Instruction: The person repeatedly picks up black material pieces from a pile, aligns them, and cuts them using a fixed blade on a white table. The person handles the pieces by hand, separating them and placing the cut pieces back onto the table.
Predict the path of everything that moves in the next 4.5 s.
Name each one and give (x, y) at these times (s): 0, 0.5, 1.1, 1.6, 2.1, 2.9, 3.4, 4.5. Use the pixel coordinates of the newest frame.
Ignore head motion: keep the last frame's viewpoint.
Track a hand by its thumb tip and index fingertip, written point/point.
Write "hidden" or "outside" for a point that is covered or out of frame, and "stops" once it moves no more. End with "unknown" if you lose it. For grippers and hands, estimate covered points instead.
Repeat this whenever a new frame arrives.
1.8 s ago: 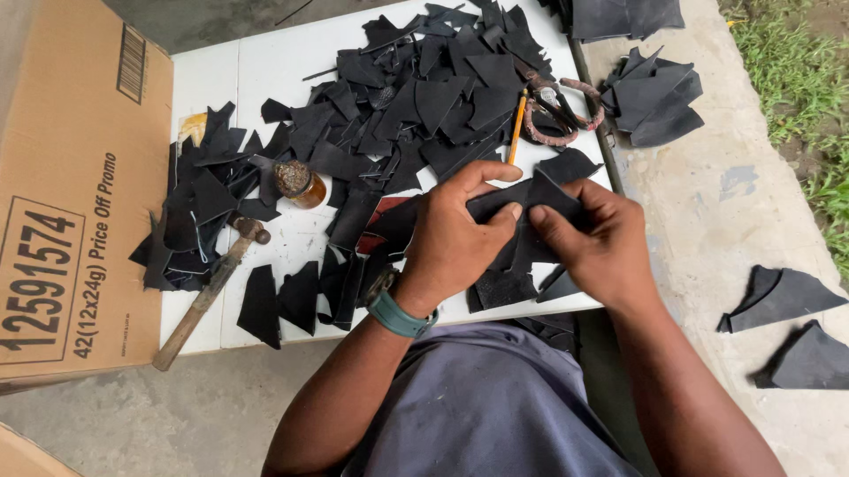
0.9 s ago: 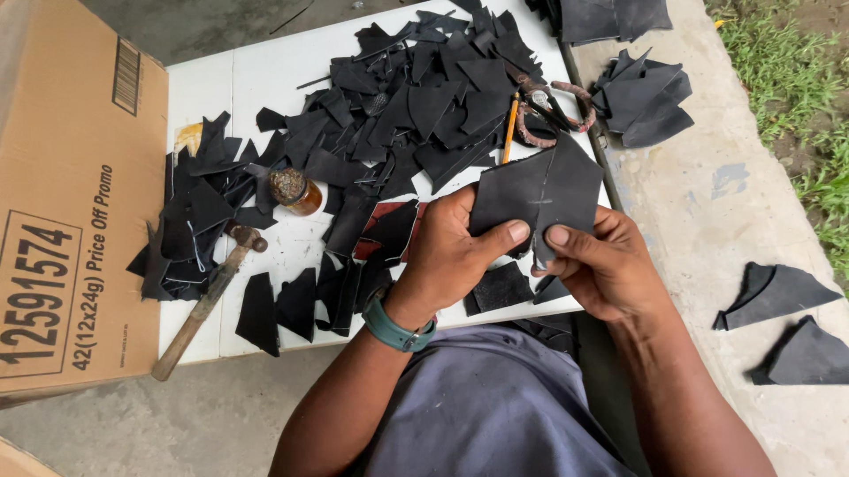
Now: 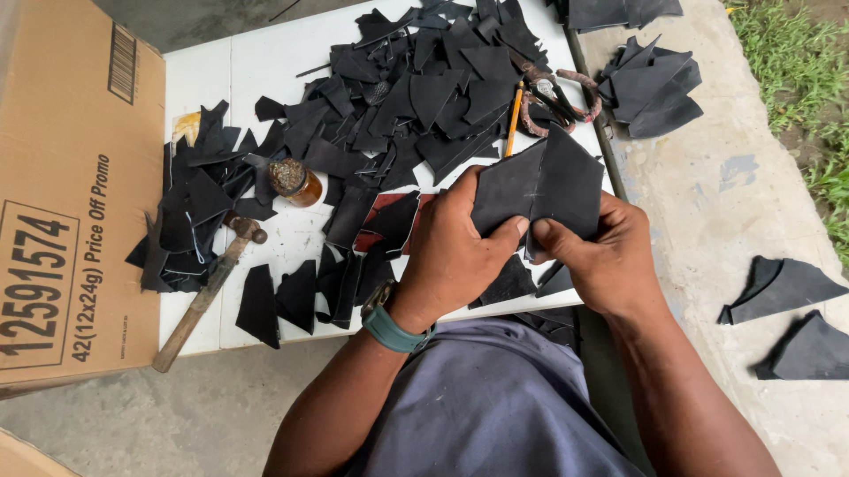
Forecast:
black leather piece with centre seam: (537, 188) (540, 192) (539, 192) (542, 193) (541, 205) (536, 187) (550, 211) (552, 197)
left hand: (522, 218)/(505, 183) (520, 247)/(515, 188) (521, 251)/(509, 194) (517, 241)/(504, 205) (521, 240)/(517, 233) (522, 222)/(522, 198) (523, 242)/(512, 208) (533, 223)/(530, 190)
right hand: (540, 224)/(539, 210) (552, 242)/(542, 220) (549, 249)/(545, 232) (540, 243)/(537, 236) (550, 248)/(545, 236) (539, 229)/(538, 220) (537, 247)/(536, 231) (553, 230)/(551, 233)

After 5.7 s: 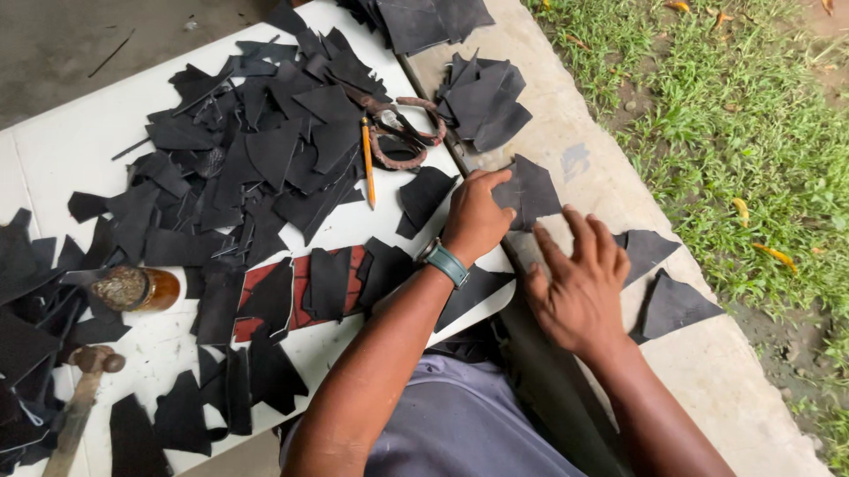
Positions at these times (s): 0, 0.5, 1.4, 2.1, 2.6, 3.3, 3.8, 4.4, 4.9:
black leather piece with centre seam: (528, 191) (529, 177) (529, 174) (537, 183) (529, 181) (536, 187) (537, 188) (512, 198) (505, 109)
left hand: (512, 209)/(508, 174) (513, 216)/(511, 177) (518, 212)/(515, 172) (524, 220)/(519, 173) (509, 210)/(518, 174) (517, 221)/(513, 180) (514, 222)/(510, 182) (480, 206)/(489, 169) (488, 120)/(490, 80)
right hand: (532, 267)/(539, 227) (521, 222)/(523, 177) (528, 213)/(529, 168) (530, 227)/(541, 169) (518, 216)/(528, 166) (524, 250)/(536, 202) (523, 261)/(541, 217) (512, 237)/(516, 201) (484, 333)/(471, 286)

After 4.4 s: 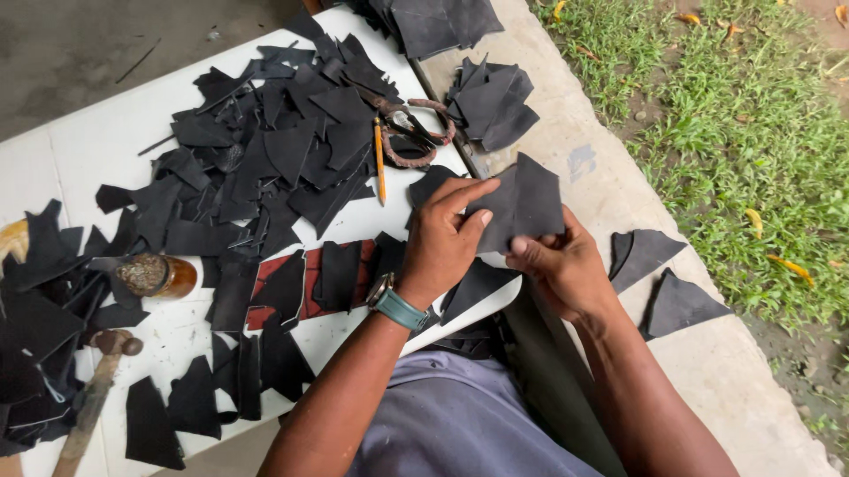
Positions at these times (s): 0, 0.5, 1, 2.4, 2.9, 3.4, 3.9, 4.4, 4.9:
black leather piece with centre seam: (519, 203) (517, 116) (488, 125) stops
triangular black leather piece: (621, 248) (621, 248) hidden (505, 244) (376, 224) (406, 230) (434, 200) (445, 194) (448, 193)
long curved black leather piece: (647, 254) (647, 254) (647, 254) (515, 247) (529, 303) (451, 257) (435, 243) (446, 233) (448, 234)
left hand: (488, 209)/(497, 174) (497, 129)/(500, 92) (630, 261)/(623, 223) (513, 227)/(511, 213) (372, 198)/(365, 190) (403, 236)/(402, 203) (428, 210)/(430, 178) (439, 202)/(448, 163) (440, 206)/(450, 164)
right hand: (518, 240)/(523, 206) (489, 331)/(478, 286) (516, 382)/(491, 344) (532, 260)/(531, 211) (551, 271)/(544, 263) (451, 249)/(444, 228) (444, 236)/(438, 216) (451, 228)/(442, 214) (451, 228)/(444, 214)

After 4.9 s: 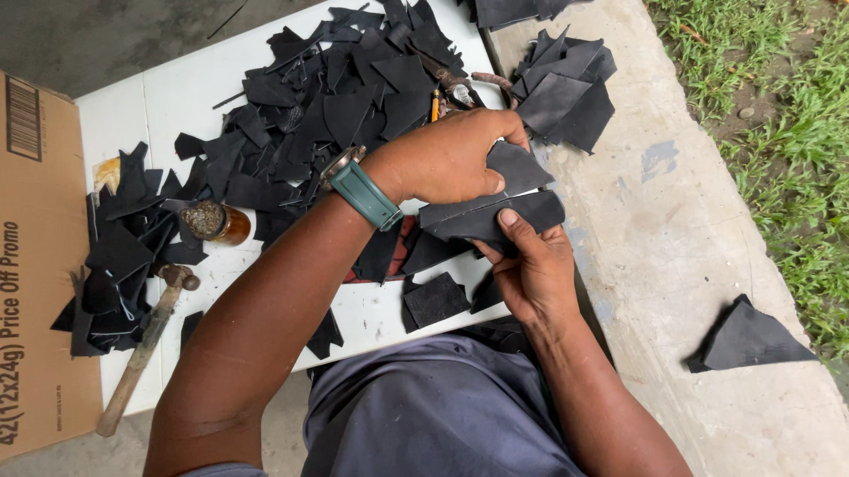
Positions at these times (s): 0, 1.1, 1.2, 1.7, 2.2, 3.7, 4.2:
triangular black leather piece: (507, 175) (513, 180) (515, 177) (492, 231) (502, 240) (501, 245) (507, 246)
long curved black leather piece: (501, 219) (503, 221) (505, 218) (519, 244) (536, 251) stops
left hand: (499, 188)/(518, 144) (496, 191)/(519, 155) (507, 189)/(528, 148) (514, 212)/(528, 193) (515, 214)/(522, 193) (523, 206)/(529, 193) (527, 223)/(533, 201)
right hand: (508, 213)/(505, 197) (508, 211)/(508, 197) (511, 211)/(512, 197) (521, 232)/(523, 213) (545, 228)/(551, 221) (541, 220)/(549, 225) (540, 225)/(548, 230)

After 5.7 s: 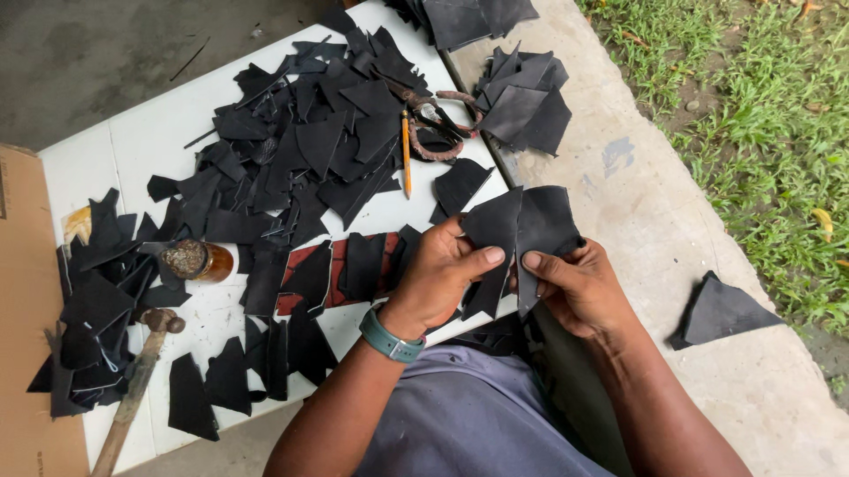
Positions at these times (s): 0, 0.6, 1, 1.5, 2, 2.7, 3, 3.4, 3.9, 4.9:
triangular black leather piece: (492, 236) (498, 234) (497, 235) (494, 229) (497, 232) (499, 222) (491, 218) (503, 224) (520, 219) (566, 195)
long curved black leather piece: (547, 235) (547, 232) (546, 236) (547, 227) (547, 229) (550, 218) (542, 211) (555, 223) (573, 216) (606, 195)
left hand: (500, 251)/(507, 225) (505, 249)/(495, 219) (509, 249)/(501, 226) (496, 265)/(504, 231) (503, 263)/(498, 222) (502, 273)/(504, 259) (501, 277)/(505, 250) (504, 280)/(498, 257) (524, 265)/(510, 263) (559, 243)/(558, 200)
right hand: (530, 258)/(526, 252) (528, 255)/(524, 244) (523, 257)/(523, 247) (527, 275)/(525, 275) (525, 273)/(521, 269) (532, 283)/(531, 283) (531, 277)/(535, 275) (519, 285)/(527, 291) (545, 268)/(548, 275) (578, 259)/(587, 209)

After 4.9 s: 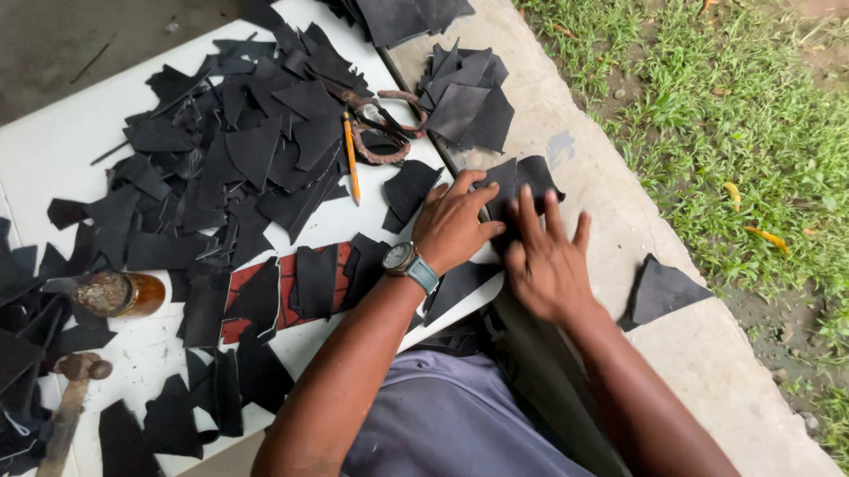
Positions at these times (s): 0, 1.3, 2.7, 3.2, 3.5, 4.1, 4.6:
triangular black leather piece: (500, 183) (503, 178) (516, 192) (500, 181) (486, 191) (471, 214) (471, 84)
long curved black leather piece: (536, 180) (535, 176) (563, 188) (543, 176) (528, 185) (524, 226) (496, 103)
left hand: (498, 229)/(493, 188) (501, 233)/(495, 180) (511, 203)/(507, 176) (517, 256)/(509, 224) (500, 252)/(506, 215) (484, 243)/(458, 252) (462, 115)/(448, 95)
right hand: (518, 243)/(520, 195) (506, 255)/(521, 206) (545, 251)/(549, 225) (522, 250)/(523, 225) (522, 253)/(519, 227) (493, 263)/(488, 259) (503, 301)/(499, 278)

